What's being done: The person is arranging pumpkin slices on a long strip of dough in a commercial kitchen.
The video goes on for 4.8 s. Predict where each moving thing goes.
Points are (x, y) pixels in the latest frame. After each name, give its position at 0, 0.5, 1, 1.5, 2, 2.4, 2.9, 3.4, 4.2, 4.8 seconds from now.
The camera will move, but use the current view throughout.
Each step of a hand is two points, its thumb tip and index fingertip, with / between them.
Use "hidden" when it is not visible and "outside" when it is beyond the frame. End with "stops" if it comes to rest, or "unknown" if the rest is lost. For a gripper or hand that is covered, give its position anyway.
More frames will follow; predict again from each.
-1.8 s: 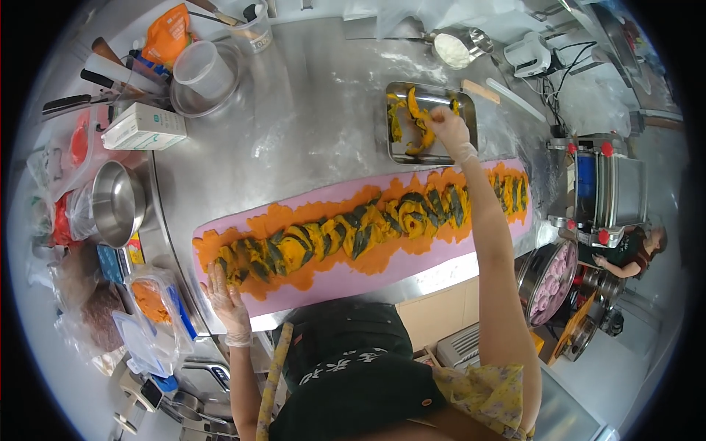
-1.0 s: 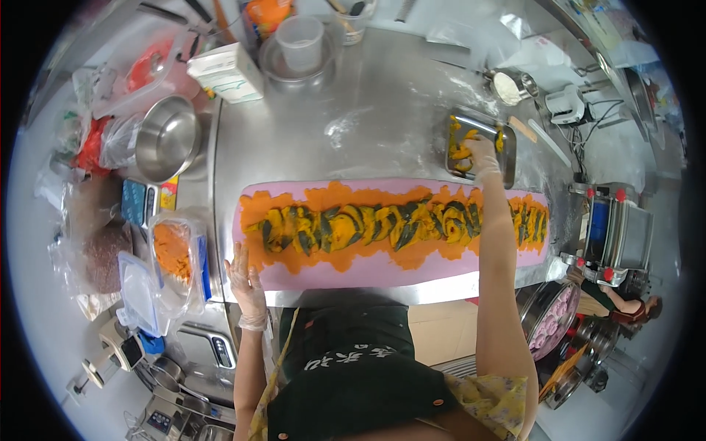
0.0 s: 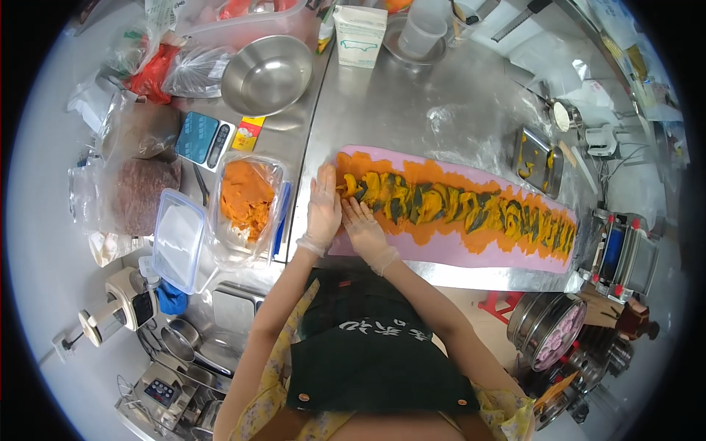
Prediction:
green-skinned pumpkin piece: (523, 141) (523, 141) (523, 141) (519, 135) (519, 142) (395, 190) (424, 209) hidden hidden hidden
handful of small pumpkin pieces: (550, 160) (550, 160) (550, 160) (550, 160) (550, 160) (550, 160) (550, 160) (545, 155) (514, 168) (421, 194)
left hand: (339, 194)/(330, 167) (352, 198)/(354, 171) (351, 199)/(346, 170) (354, 213)/(352, 188) (343, 217)/(338, 196) (331, 215)/(324, 194) (390, 230)/(383, 189) (362, 214)/(345, 189) (367, 220)/(356, 196) (351, 216)/(349, 192)
right hand: (351, 227)/(345, 208) (353, 228)/(350, 209) (517, 162)/(522, 160) (511, 142)/(516, 136) (511, 143)/(513, 139) (381, 203)/(385, 188) (419, 218)/(416, 207) (546, 162)/(550, 159) (510, 177)/(511, 164) (412, 203)/(421, 190)

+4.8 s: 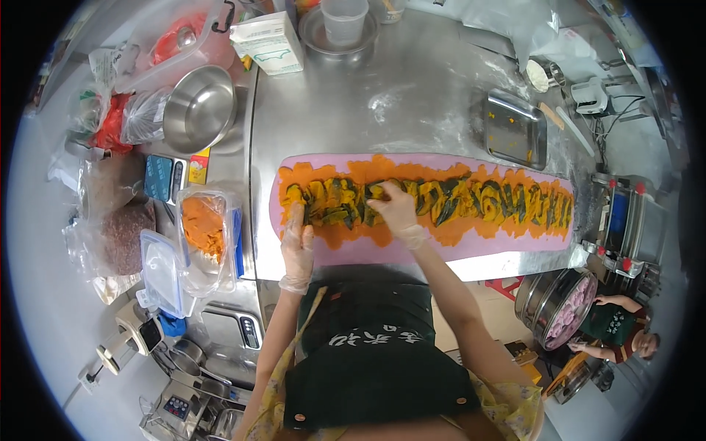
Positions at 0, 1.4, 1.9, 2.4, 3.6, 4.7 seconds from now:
pinch of pumpkin scraps: hidden (511, 142) (480, 114) (482, 140) hidden hidden
pinch of pumpkin crumbs: hidden hidden hidden hidden (501, 138) (487, 134)
left hand: (306, 228)/(298, 206) (350, 232)/(356, 205) (374, 244)/(379, 218) (374, 247)/(379, 222) (336, 243)/(338, 224) (392, 248)/(393, 229)
right hand: (370, 203)/(379, 187) (515, 145)/(514, 144) (479, 121)/(480, 116) (481, 147)/(481, 140) (411, 226)/(404, 209) (485, 135)/(485, 133)

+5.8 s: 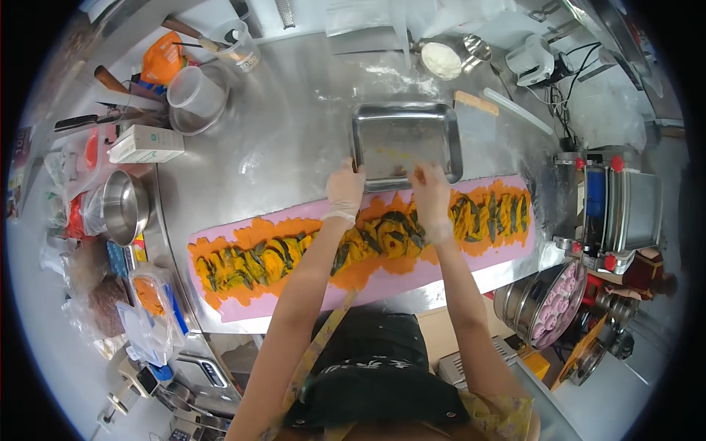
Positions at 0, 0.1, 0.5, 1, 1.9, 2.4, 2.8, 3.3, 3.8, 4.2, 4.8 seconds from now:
rectangular steel tray: (406, 144) (410, 147) (344, 127) (302, 113) stops
pinch of pumpkin crumbs: (415, 171) (412, 159) (414, 185) hidden hidden hidden hidden hidden hidden hidden hidden
left hand: (366, 168)/(355, 166) (365, 168)/(356, 167) (295, 156)/(291, 157) (318, 220)/(315, 191) (363, 278)/(368, 254) (382, 263)/(387, 237) (386, 256)/(390, 229) (412, 249)/(418, 221) (422, 254)/(435, 226) (414, 261)/(431, 233) (452, 263)/(460, 234)
right hand: (411, 185)/(413, 173) (407, 165)/(411, 156) (412, 198)/(408, 184) (386, 245)/(377, 220) (380, 276)/(375, 253) (402, 262)/(398, 237) (420, 251)/(424, 227) (451, 240)/(460, 215) (455, 218)/(456, 195) (471, 247)/(478, 225) (487, 229)/(489, 206)

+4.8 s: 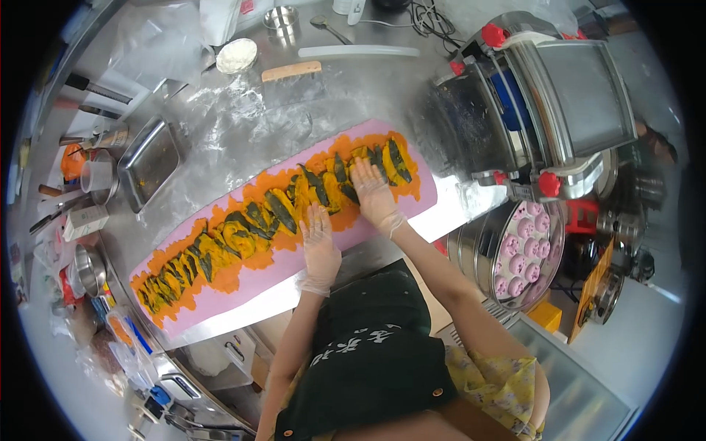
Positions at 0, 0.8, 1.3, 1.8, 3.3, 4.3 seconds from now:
left hand: (327, 243)/(320, 210) (323, 204)/(314, 172) (325, 187)/(322, 160) (342, 224)/(335, 191) (361, 226)/(358, 202) (248, 287)/(220, 279)
right hand: (366, 193)/(356, 167) (385, 158)/(366, 145) (403, 167)/(383, 149) (396, 212)/(405, 183) (369, 222)/(365, 197) (268, 238)/(257, 210)

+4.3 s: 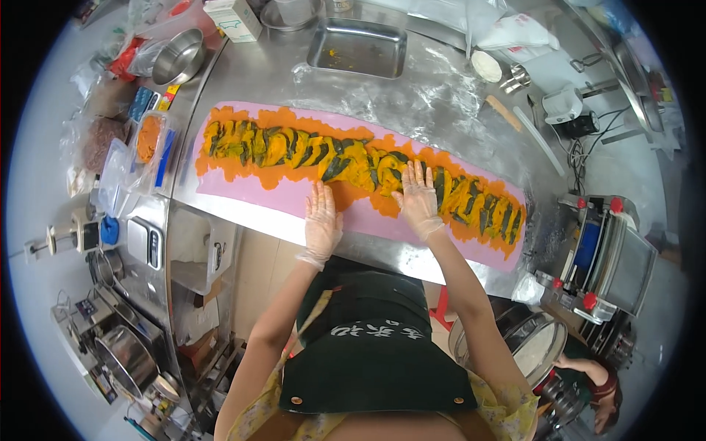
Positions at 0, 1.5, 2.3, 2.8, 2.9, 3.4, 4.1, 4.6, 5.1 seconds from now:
left hand: (339, 216)/(326, 187) (288, 194)/(296, 162) (237, 178)/(243, 145) (242, 188)/(247, 157) (236, 188)/(240, 159) (238, 171)/(245, 146) (233, 178)/(237, 151) (259, 177)/(263, 158) (249, 191)/(243, 173)
right hand: (393, 196)/(407, 169) (389, 168)/(382, 144) (325, 195)/(333, 173) (310, 189)/(317, 165) (301, 188)/(305, 166) (281, 179)/(300, 153) (290, 173)/(315, 149) (395, 237)/(414, 225) (583, 371)/(582, 377)

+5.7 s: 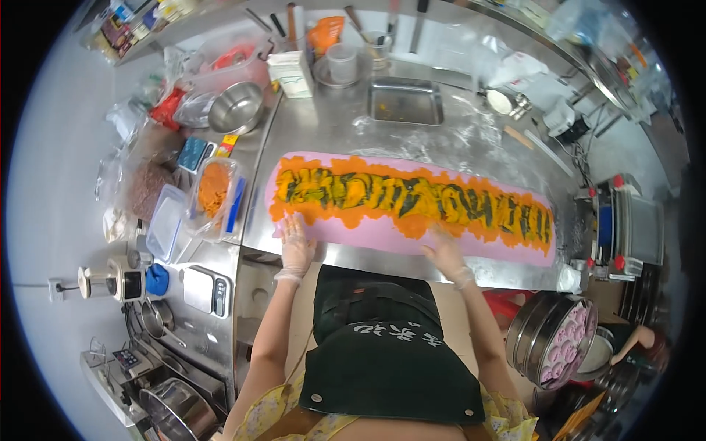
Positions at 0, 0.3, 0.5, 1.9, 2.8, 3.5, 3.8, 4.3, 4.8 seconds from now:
left hand: (314, 240)/(295, 215) (302, 216)/(284, 189) (303, 210)/(289, 181) (275, 189)/(275, 164) (296, 217)/(297, 178) unknown
right hand: (421, 251)/(430, 227) (331, 227)/(336, 198) (327, 213)/(337, 185) (291, 209)/(305, 186) (296, 212)/(302, 189) (302, 226)/(298, 210) (324, 228)/(326, 207) (318, 234)/(321, 213) (337, 225)/(345, 202)

